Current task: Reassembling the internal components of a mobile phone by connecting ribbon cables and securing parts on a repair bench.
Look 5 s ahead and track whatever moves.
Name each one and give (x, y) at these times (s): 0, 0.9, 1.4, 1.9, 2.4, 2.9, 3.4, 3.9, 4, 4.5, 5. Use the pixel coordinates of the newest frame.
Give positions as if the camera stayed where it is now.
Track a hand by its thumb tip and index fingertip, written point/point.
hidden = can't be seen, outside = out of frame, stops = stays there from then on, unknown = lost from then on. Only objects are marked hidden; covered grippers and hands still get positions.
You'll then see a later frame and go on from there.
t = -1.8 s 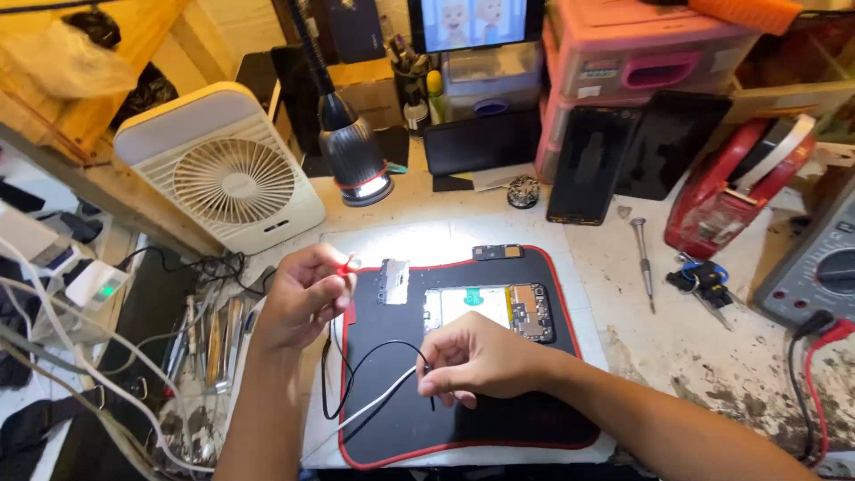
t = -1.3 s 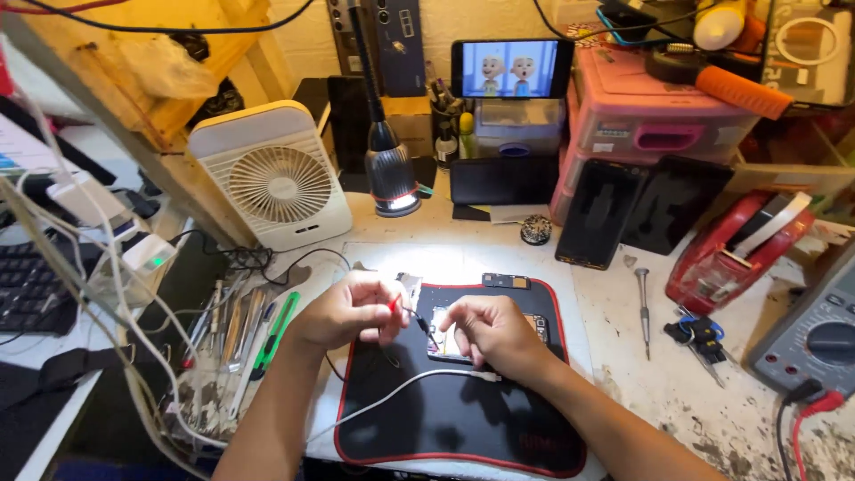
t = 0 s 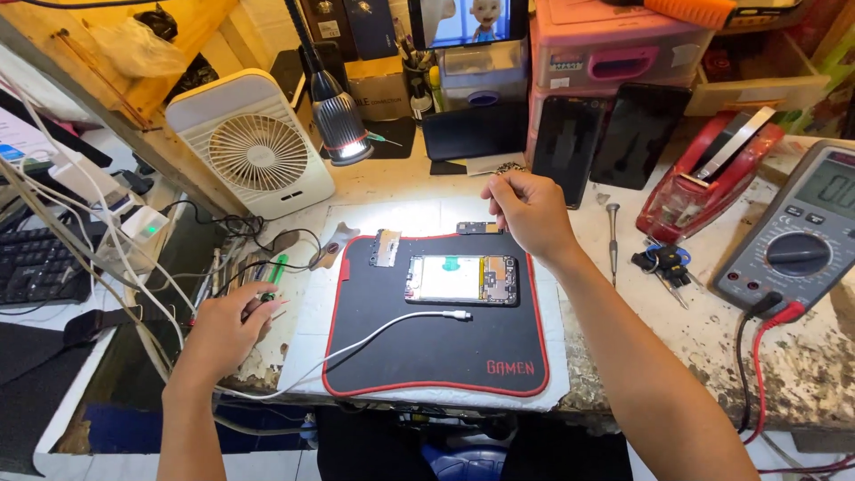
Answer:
test leads with red and black hook clips: (263, 299) (272, 312) (286, 322) (277, 310) stops
white USB cable: (363, 341) (363, 341) (363, 341) (363, 341) (387, 358) (380, 363) stops
opened phone with exposed battery: (462, 279) (462, 279) (462, 279) (462, 279) (458, 279) (445, 273) (452, 279) stops
small black phone speaker cover: (478, 227) (478, 227) (478, 227) (478, 227) (478, 227) (478, 227) (478, 227) (478, 227) (478, 227) (472, 227) (437, 234)
left hand: (273, 307)/(280, 293) (291, 313)/(292, 312) (293, 329)/(296, 321) (359, 324)/(355, 307) (386, 358)/(377, 361) (432, 273)/(445, 249) (437, 246)/(444, 247) (374, 186)/(385, 187) (380, 191)/(385, 196) (393, 202)/(403, 208) (424, 244)/(430, 236)
right hand: (495, 182)/(483, 200) (488, 186)/(478, 207) (515, 163)/(498, 182) (484, 204)/(473, 217) (465, 313)/(456, 254) (461, 300)/(436, 248) (462, 311)/(454, 259) (456, 319)/(462, 254) (462, 321)/(456, 259) (478, 234)/(476, 225) (446, 232)/(437, 203)

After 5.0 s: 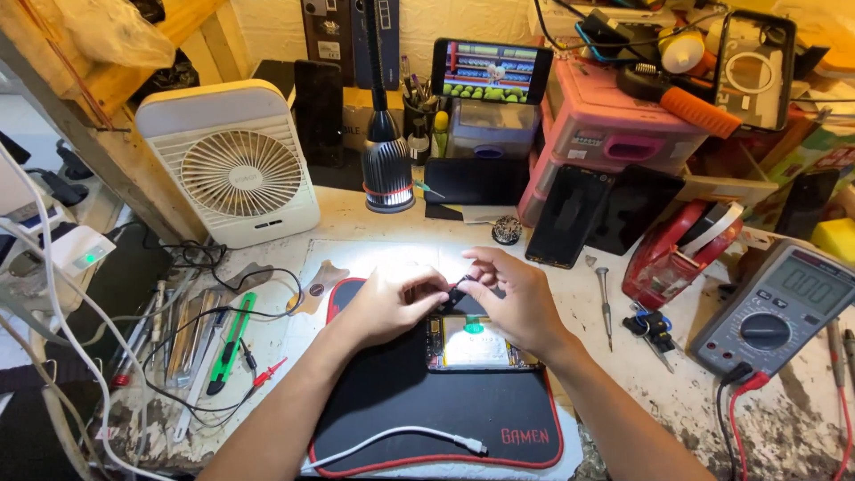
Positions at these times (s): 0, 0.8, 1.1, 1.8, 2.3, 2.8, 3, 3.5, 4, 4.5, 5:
opened phone with exposed battery: (484, 343) (484, 343) (484, 343) (484, 343) (484, 343) (475, 341) (477, 341) (480, 307) (497, 307) stops
small black phone speaker cover: (454, 287) (435, 336) (416, 325) (435, 336) (436, 339) (435, 345) (437, 344) (437, 299) hidden hidden hidden
left hand: (441, 297)/(447, 289) (434, 326)/(434, 313) (418, 312)/(425, 297) (434, 326)/(443, 313) (436, 331)/(441, 321) (436, 326)/(432, 316) (437, 328)/(433, 314) (442, 295)/(438, 285) (456, 319)/(453, 304) (465, 317)/(457, 332) (457, 316)/(454, 335)
right hand: (466, 286)/(461, 256) (444, 303)/(436, 300) (463, 291)/(455, 288) (457, 307)/(453, 301) (459, 308)/(454, 301) (456, 374)/(451, 313) (458, 375)/(452, 312) (461, 330)/(453, 281) (459, 299)/(468, 304) (465, 293)/(474, 304) (464, 291)/(470, 305)

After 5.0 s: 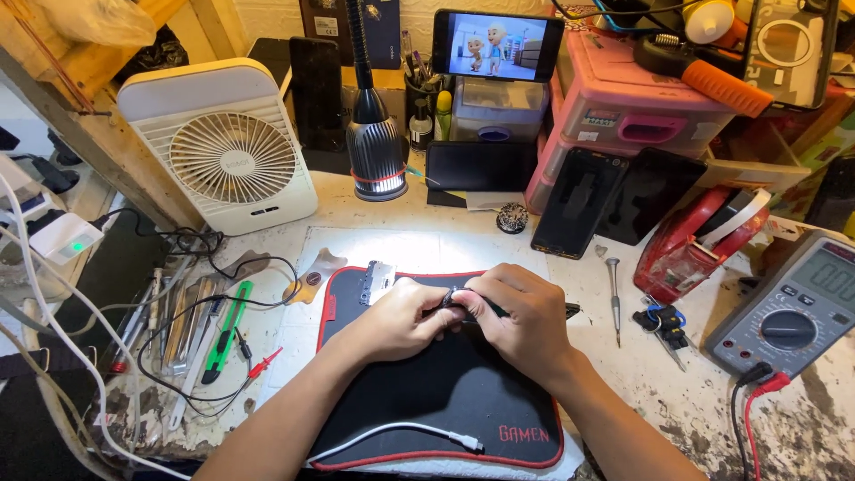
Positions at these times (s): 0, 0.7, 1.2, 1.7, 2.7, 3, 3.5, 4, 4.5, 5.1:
opened phone with exposed battery: (497, 307) (494, 299) (493, 302) (496, 305) (500, 290) (492, 294) (490, 292) (485, 282) (478, 284) (461, 328)
small black phone speaker cover: hidden hidden hidden hidden hidden hidden hidden hidden (450, 262) (425, 320)
left hand: (456, 311)/(452, 330) (466, 317)/(449, 328) (457, 311)/(448, 322) (458, 315)/(444, 329) (469, 314)/(466, 304) (461, 303)/(465, 297) (458, 292)/(464, 309) (455, 284)/(448, 300) (434, 263)/(420, 285) (353, 237)/(351, 239)
right hand: (461, 286)/(468, 301) (463, 281)/(469, 293) (463, 286)/(465, 283) (463, 290)/(468, 288) (517, 256)/(499, 268) (498, 261)/(487, 270) (498, 258)/(487, 263) (473, 271)/(477, 244) (463, 312)/(473, 238) (452, 359)/(437, 313)

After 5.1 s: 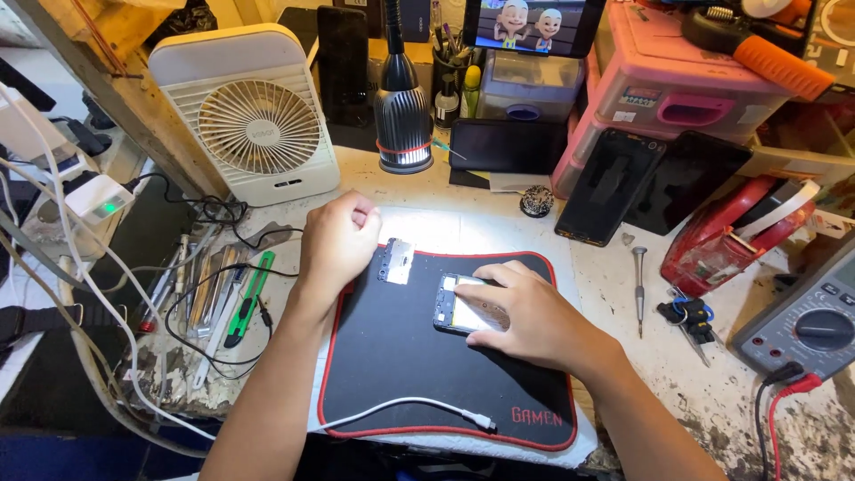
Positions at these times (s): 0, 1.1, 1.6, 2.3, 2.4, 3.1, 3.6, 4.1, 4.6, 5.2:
phone motherboard cover with foil: (395, 262) (401, 274) (403, 276) (392, 276) (383, 276) (370, 256) (389, 253) (409, 264) (426, 284) (402, 265)
left hand: (376, 214)/(374, 216) (396, 251)/(407, 246) (403, 243)/(407, 255) (390, 251)/(398, 249) (378, 247)/(388, 247) (361, 224)/(368, 231) (381, 226)/(384, 231) (407, 236)/(409, 237) (432, 254)/(432, 253) (404, 233)/(405, 237)

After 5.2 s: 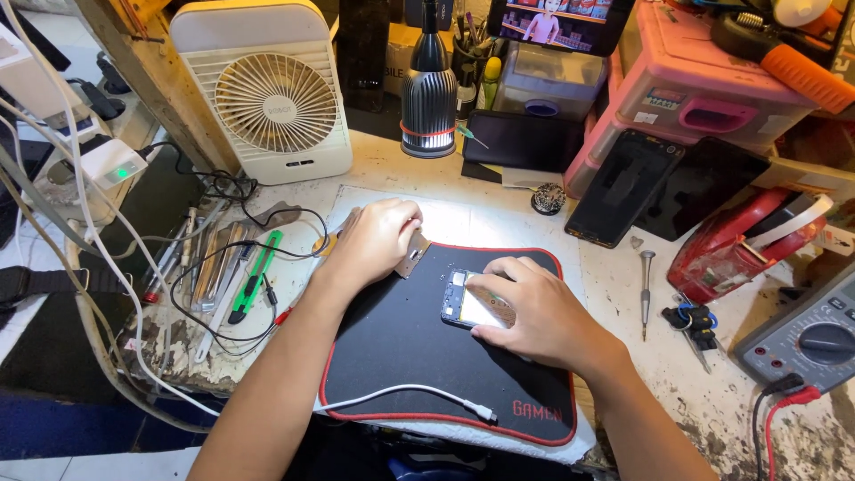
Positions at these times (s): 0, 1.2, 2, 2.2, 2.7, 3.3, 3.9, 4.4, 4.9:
opened phone with exposed battery: (489, 305) (502, 316) stops
phone motherboard cover with foil: (412, 254) (394, 272) stops
silver precision screwdriver: (645, 294) hidden (590, 234) (555, 240) (516, 191) (495, 222) (486, 235) (489, 235) (503, 231)
left hand: (415, 222)/(416, 226) (347, 172)/(351, 170) (406, 212)/(409, 218) (405, 212)/(406, 218) (400, 210)/(400, 215) (397, 212)/(398, 217) (398, 214)/(396, 219) (401, 217)/(404, 221) (456, 263)/(465, 247)
right hand: (476, 333)/(468, 285) (554, 248)/(560, 237) (582, 239)/(589, 188) (553, 234)/(556, 198) (494, 195)/(514, 166) (482, 228)/(502, 206) (472, 238)/(486, 214) (475, 234)/(495, 209) (482, 229)/(518, 207)

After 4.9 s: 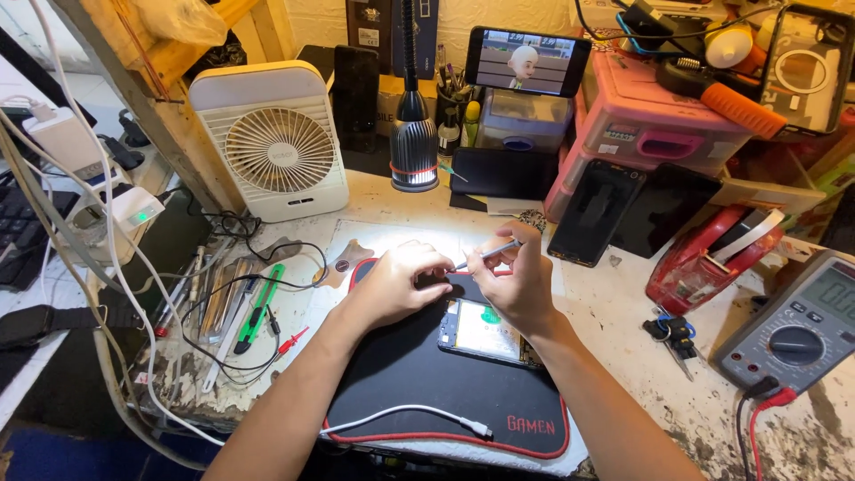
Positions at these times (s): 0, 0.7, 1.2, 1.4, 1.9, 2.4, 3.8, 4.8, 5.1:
left hand: (447, 288)/(454, 272) (444, 280)/(444, 276) (444, 276)/(446, 276) (445, 278)/(445, 274) (443, 283)/(446, 269) (442, 271)/(443, 269) (443, 253)/(443, 252) (446, 266)/(444, 264) (448, 271)/(452, 262)
right hand: (468, 255)/(499, 232) (462, 258)/(491, 236) (463, 256)/(494, 233) (462, 257)/(495, 233) (467, 256)/(498, 232) (473, 253)/(508, 230) (478, 250)/(528, 229) (481, 248)/(529, 220) (476, 252)/(525, 222)

